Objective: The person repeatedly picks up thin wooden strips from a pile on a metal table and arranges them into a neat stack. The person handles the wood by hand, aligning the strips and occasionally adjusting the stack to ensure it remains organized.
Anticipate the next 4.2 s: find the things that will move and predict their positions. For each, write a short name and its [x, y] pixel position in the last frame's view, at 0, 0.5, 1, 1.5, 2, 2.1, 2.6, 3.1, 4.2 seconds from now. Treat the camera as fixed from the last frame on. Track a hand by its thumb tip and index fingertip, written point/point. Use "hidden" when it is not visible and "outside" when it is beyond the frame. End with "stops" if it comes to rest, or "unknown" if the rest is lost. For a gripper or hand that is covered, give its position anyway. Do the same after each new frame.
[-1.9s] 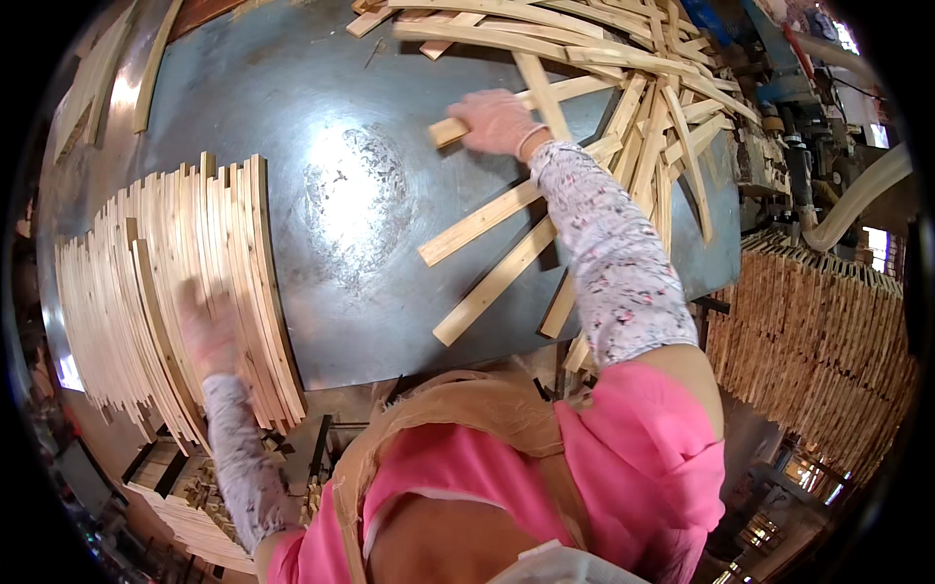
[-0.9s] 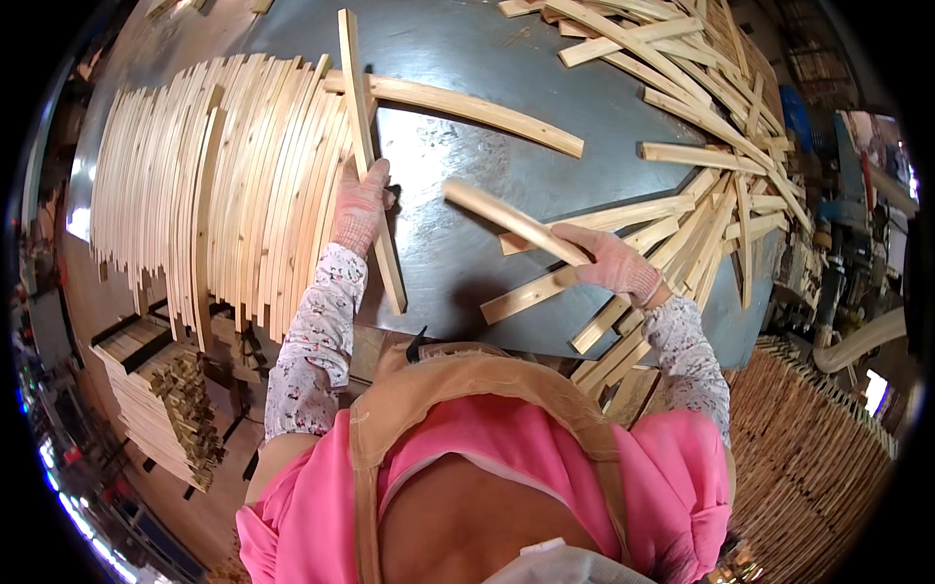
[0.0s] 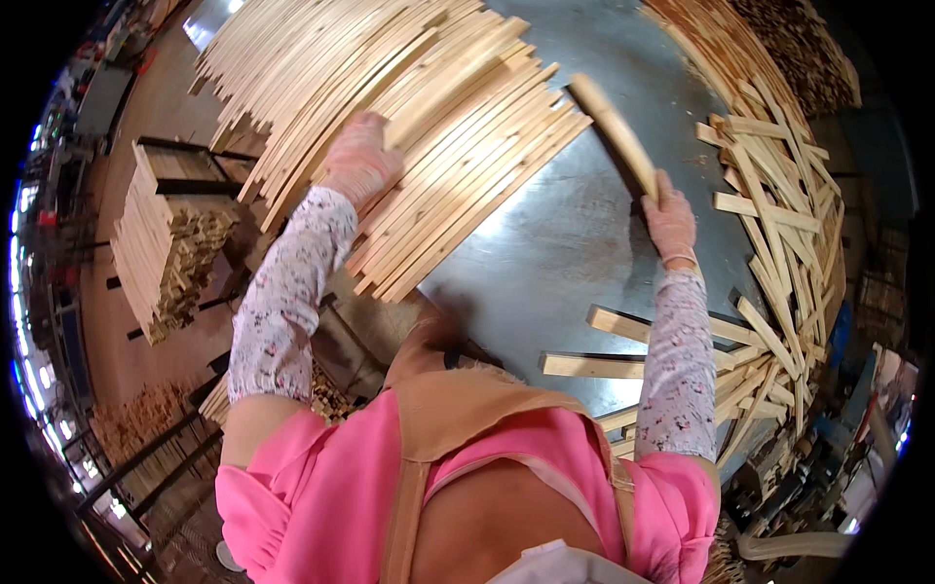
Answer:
pale curved wooden strip: [621, 139] [509, 215] [506, 217] [503, 229] [538, 178] [538, 178] hidden hidden hidden
pale curved wooden strip: hidden hidden [469, 213] [471, 219] [494, 168] [475, 189] [507, 192] [548, 190] hidden
pale curved wooden strip: hidden hidden hidden hidden [674, 256] [674, 256] [674, 256] [718, 297] [655, 283]
pale curved wooden strip: hidden hidden hidden hidden hidden hidden hidden [705, 332] [679, 299]
left hand: [395, 151]/[381, 114] [346, 152]/[343, 119] [392, 305]/[383, 295] [403, 298]/[405, 296] [478, 305]/[465, 244] [447, 226]/[440, 165] [340, 158]/[335, 115] [598, 257]/[619, 236] [560, 280]/[584, 302]
right hand: [648, 199]/[661, 173] [495, 208]/[523, 201] [563, 119]/[584, 102] [564, 104]/[586, 90] [474, 177]/[481, 162] [473, 207]/[475, 174] [448, 247]/[489, 236] [623, 311]/[650, 294] [643, 327]/[643, 310]

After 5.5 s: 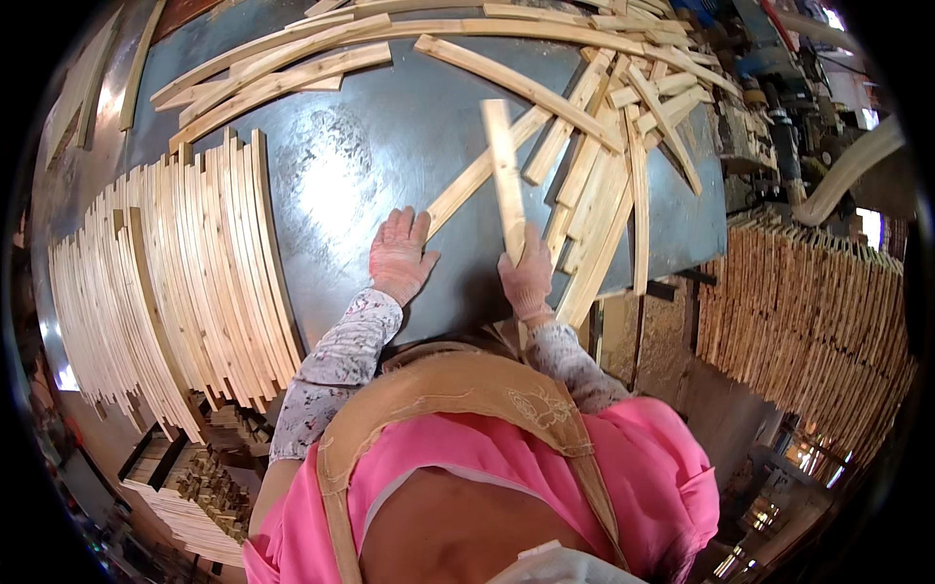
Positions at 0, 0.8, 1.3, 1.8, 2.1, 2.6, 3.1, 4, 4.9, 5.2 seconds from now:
pale flat wooden strip: [485, 165] [296, 250] [175, 315] hidden hidden hidden hidden hidden hidden hidden
pair of wooden strips: [505, 182] [461, 146] [361, 216] [289, 246] stops
pale curved wooden strip: [489, 28] [489, 28] [489, 28] [489, 28] [393, 51] [262, 95] [140, 312] hidden hidden hidden
knotty wooden strip: [278, 88] [278, 88] [278, 88] [230, 119] [213, 112] [213, 112] [216, 128] [190, 309] hidden hidden
bunch of curved wooden strips: [278, 55] [278, 55] [278, 55] [278, 55] [278, 55] [278, 55] [278, 55] [266, 86] [305, 24] outside
pale flat wooden strip: [140, 61] [140, 61] [140, 61] [140, 61] [140, 61] [140, 61] [140, 61] [140, 61] [140, 61] [100, 111]
left hand: [430, 255]/[422, 219] [346, 309]/[345, 295] [246, 362]/[235, 358] [197, 385]/[162, 379] [275, 285]/[260, 269] [375, 162]/[368, 157] [197, 380]/[164, 374] [207, 383]/[175, 370] [153, 138]/[147, 131] [146, 95]/[137, 104]
right hand: [507, 256]/[530, 226] [482, 189]/[489, 149] [380, 263]/[365, 226] [367, 141]/[351, 112] [433, 58]/[424, 36] [327, 100]/[334, 76] [345, 89]/[332, 66] [301, 111]/[291, 87] [340, 39]/[330, 2] [346, 16]/[346, 5]

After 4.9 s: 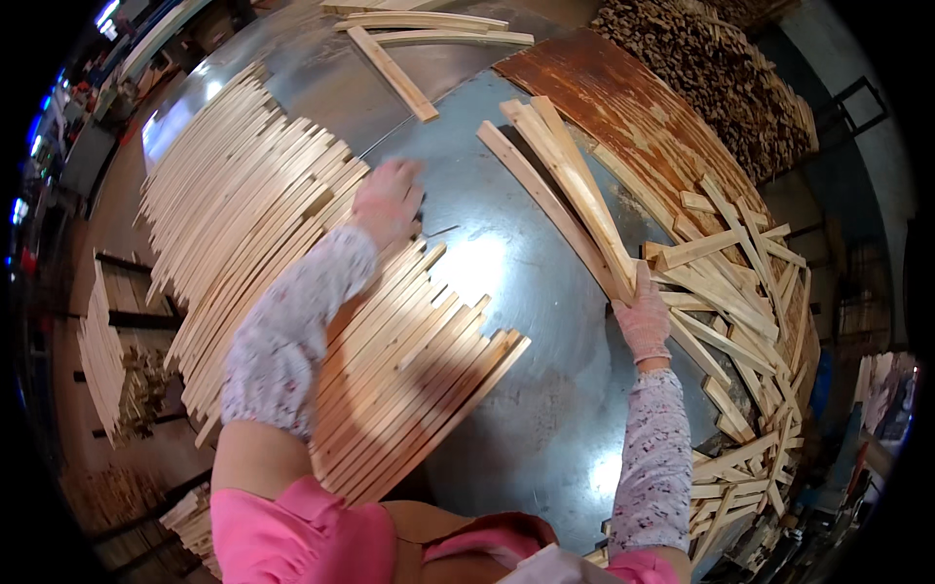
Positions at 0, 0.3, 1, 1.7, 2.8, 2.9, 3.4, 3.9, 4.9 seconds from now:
bunch of curved wooden strips: [581, 190] [627, 192] [573, 221] [516, 467] hidden hidden hidden hidden hidden
pale flat wooden strip: [392, 73] [396, 72] [432, 77] [465, 477] hidden hidden hidden hidden hidden
pale curved wooden strip: hidden hidden hidden [689, 459] [698, 444] [661, 439] [622, 534] [591, 539] [279, 437]
pale curved wooden strip: hidden hidden hidden outside [669, 557] [653, 561] [715, 516] [695, 525] [455, 494]
left hand: [419, 189]/[419, 168] [444, 111]/[428, 102] [421, 139]/[428, 110] [411, 514]/[414, 479] [634, 428]/[660, 388] [641, 421]/[659, 383] [573, 502]/[593, 485] [599, 471]/[591, 436] [310, 411]/[299, 379]
right hand: [618, 305]/[643, 264] [643, 300]/[648, 277] [608, 335]/[627, 296] [447, 537]/[443, 525] [608, 580]/[626, 576] outside/[624, 583] [682, 540]/[701, 529] [673, 503]/[676, 492] [445, 490]/[436, 486]

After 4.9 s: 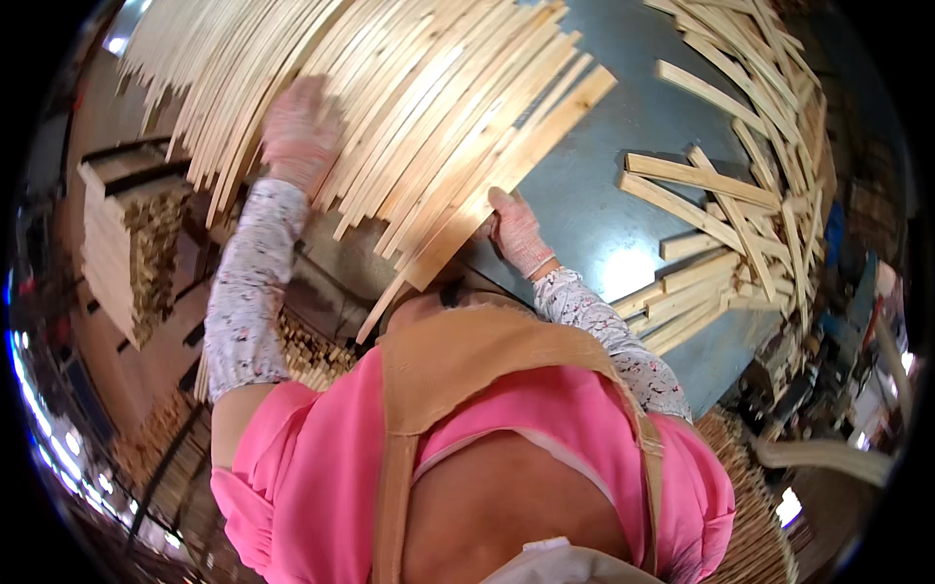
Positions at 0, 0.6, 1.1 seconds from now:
pale curved wooden strip: [511, 172] [512, 164] [521, 152]
left hand: [340, 111]/[328, 80] [327, 289]/[340, 292] [379, 241]/[337, 228]
right hand: [494, 191]/[481, 196] [470, 194]/[506, 178] [642, 184]/[646, 156]

